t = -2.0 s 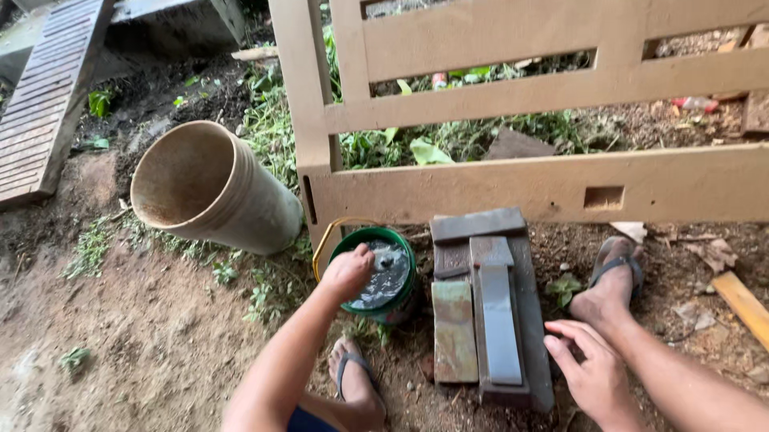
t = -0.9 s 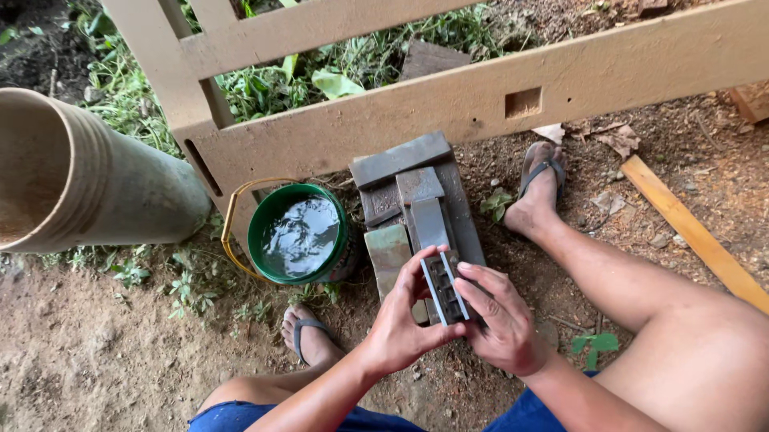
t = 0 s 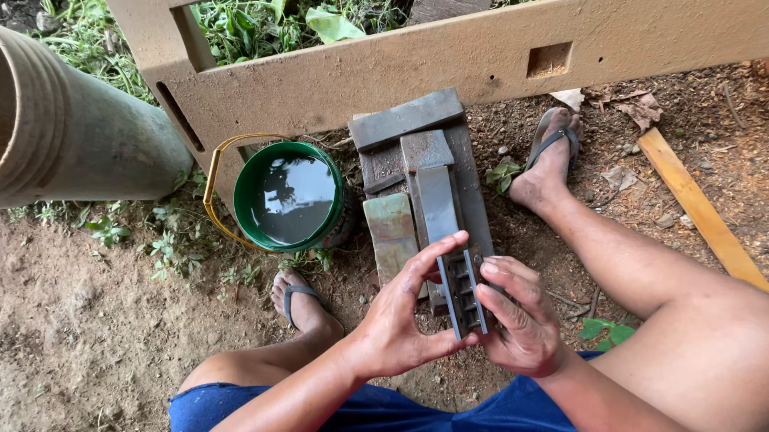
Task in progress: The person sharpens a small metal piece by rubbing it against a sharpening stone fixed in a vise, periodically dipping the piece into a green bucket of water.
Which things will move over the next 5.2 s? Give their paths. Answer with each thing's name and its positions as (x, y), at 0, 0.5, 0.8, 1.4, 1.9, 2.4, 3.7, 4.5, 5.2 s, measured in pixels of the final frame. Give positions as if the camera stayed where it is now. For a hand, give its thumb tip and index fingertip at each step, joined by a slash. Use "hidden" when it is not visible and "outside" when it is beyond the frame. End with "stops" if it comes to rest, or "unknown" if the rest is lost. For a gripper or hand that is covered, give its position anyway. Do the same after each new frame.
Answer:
dark metal blade-holding jig: (463, 293) (458, 294) (451, 291) (453, 288) (459, 307) (460, 307) (450, 292) (455, 296) (461, 334)
left hand: (474, 345)/(452, 237) (471, 347)/(451, 239) (461, 344)/(442, 238) (456, 342)/(443, 242) (459, 345)/(448, 260) (462, 341)/(450, 261) (458, 314)/(437, 259) (451, 320)/(445, 261) (456, 360)/(459, 300)
right hand: (469, 311)/(479, 288) (468, 314)/(478, 290) (477, 288)/(495, 250) (486, 276)/(489, 246) (479, 314)/(465, 290) (479, 317)/(467, 291) (474, 309)/(463, 279) (468, 316)/(470, 286) (473, 325)/(466, 314)

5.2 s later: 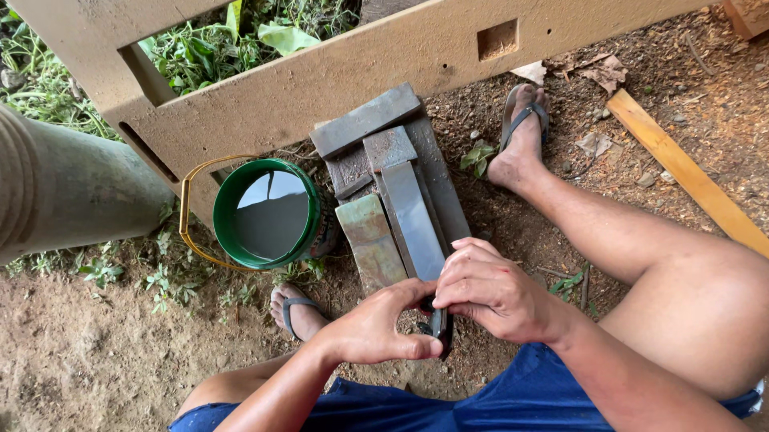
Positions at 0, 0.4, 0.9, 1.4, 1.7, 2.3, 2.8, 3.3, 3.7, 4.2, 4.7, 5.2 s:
dark metal blade-holding jig: (439, 324) (438, 327) (435, 299) (442, 307) (443, 307) (448, 310) (455, 304) (457, 277) (439, 282) (449, 266) (435, 298) (418, 335)
left hand: (435, 351)/(438, 291) (433, 357)/(441, 289) (425, 316)/(434, 269) (437, 330)/(437, 267) (439, 332)/(438, 265) (441, 320)/(438, 268) (449, 313)/(445, 259) (437, 278)/(417, 261) (394, 246)/(401, 236) (420, 255)/(458, 268) unknown
right hand: (448, 314)/(438, 304) (447, 317)/(442, 309) (441, 323)/(428, 263) (447, 308)/(433, 269) (448, 306)/(437, 270) (439, 332)/(433, 280) (444, 325)/(442, 280) (447, 292)/(455, 251) (459, 264)/(449, 227) (452, 275)/(456, 237) (339, 321)/(340, 299) (423, 312)/(437, 301)

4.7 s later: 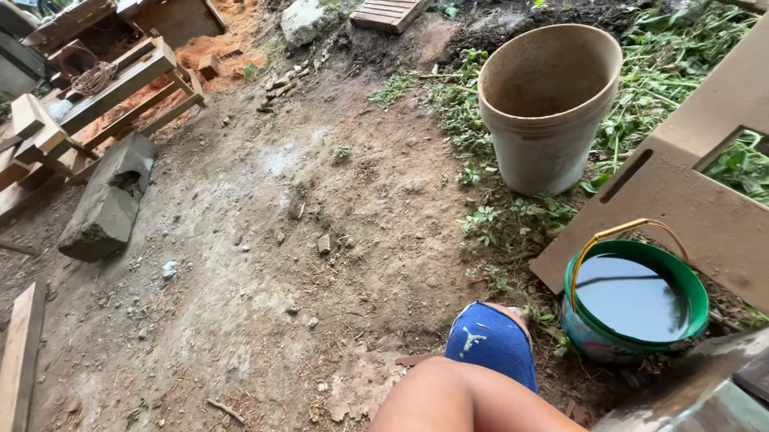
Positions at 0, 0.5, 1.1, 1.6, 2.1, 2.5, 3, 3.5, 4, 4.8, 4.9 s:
dark metal blade-holding jig: outside outside outside outside outside outside outside (685, 419) (683, 392) outside outside
right hand: (597, 396)/(625, 390) outside outside outside outside outside outside outside outside outside outside

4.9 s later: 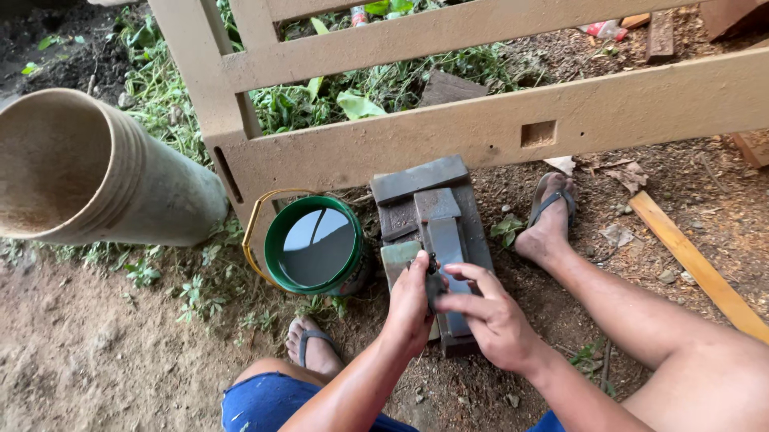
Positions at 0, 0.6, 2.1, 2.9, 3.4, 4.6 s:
dark metal blade-holding jig: (434, 286) (450, 309) (450, 298) (436, 178) (422, 187) (422, 187)
greenish sharpening stone: (400, 263) (400, 263) (400, 263) (400, 263) (406, 293) hidden
slotted metal planer blade: hidden hidden (497, 315) (533, 283) (535, 272) (524, 266)
left hand: (419, 256)/(435, 267) (423, 286)/(444, 286) (436, 287)/(436, 272) (425, 193)/(419, 176) (405, 262)/(373, 242) (314, 271)/(317, 256)
right hand: (468, 306)/(446, 297) (446, 352)/(458, 268) (493, 350)/(495, 281) (522, 311)/(537, 247) (521, 296)/(541, 236) (511, 288)/(532, 239)

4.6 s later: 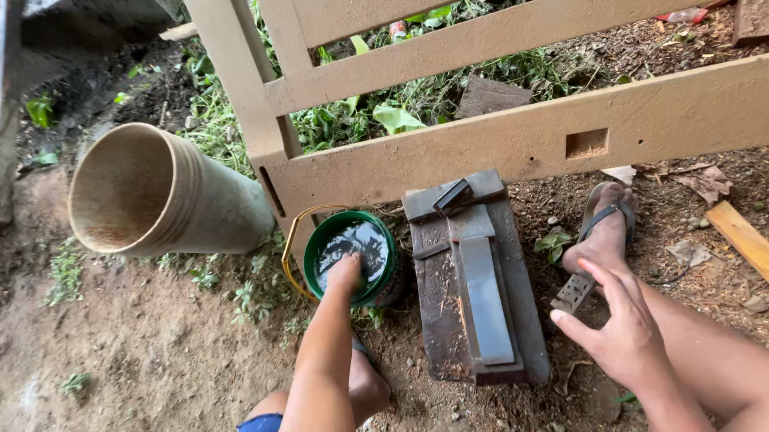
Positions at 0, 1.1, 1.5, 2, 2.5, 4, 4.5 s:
greenish sharpening stone: hidden (468, 290) (474, 294) hidden hidden (520, 326) (520, 326)
slotted metal planer blade: (574, 292) (605, 301) (582, 306) hidden hidden (597, 318) (601, 319)
left hand: (357, 272)/(360, 256) (440, 330)/(468, 296) (482, 343)/(499, 307) unknown
right hand: (557, 315)/(587, 261) (583, 320)/(614, 273) (559, 323)/(591, 277) unknown

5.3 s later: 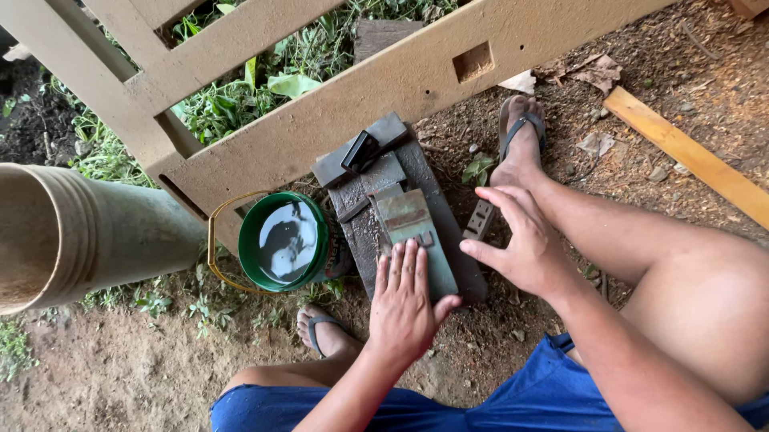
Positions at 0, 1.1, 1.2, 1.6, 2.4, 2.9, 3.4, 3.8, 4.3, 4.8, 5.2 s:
slotted metal planer blade: (478, 220) (472, 223) (472, 223) (477, 222) (473, 226) (475, 229) (475, 225) (457, 223) (473, 221) stops
slotted metal planer blade: (416, 242) hidden hidden (431, 248) (434, 226) (428, 232) (415, 237) hidden hidden hidden hidden
left hand: (460, 302)/(416, 249) (474, 295)/(426, 242) (472, 291)/(427, 241) (471, 299)/(425, 250) (474, 281)/(426, 236) (469, 288)/(425, 239) (454, 289)/(409, 241) (455, 284)/(410, 235) (457, 276)/(407, 231) (484, 273)/(441, 221) (470, 277)/(427, 227)
right hand: (464, 246)/(482, 189) (459, 250)/(473, 195) (459, 249)/(473, 194) (463, 249)/(478, 193) (462, 251)/(474, 199) (462, 253)/(476, 203) (463, 250)/(476, 199) (447, 248)/(456, 197) (471, 247)/(479, 206) (467, 237)/(469, 220) (464, 246)/(472, 199)

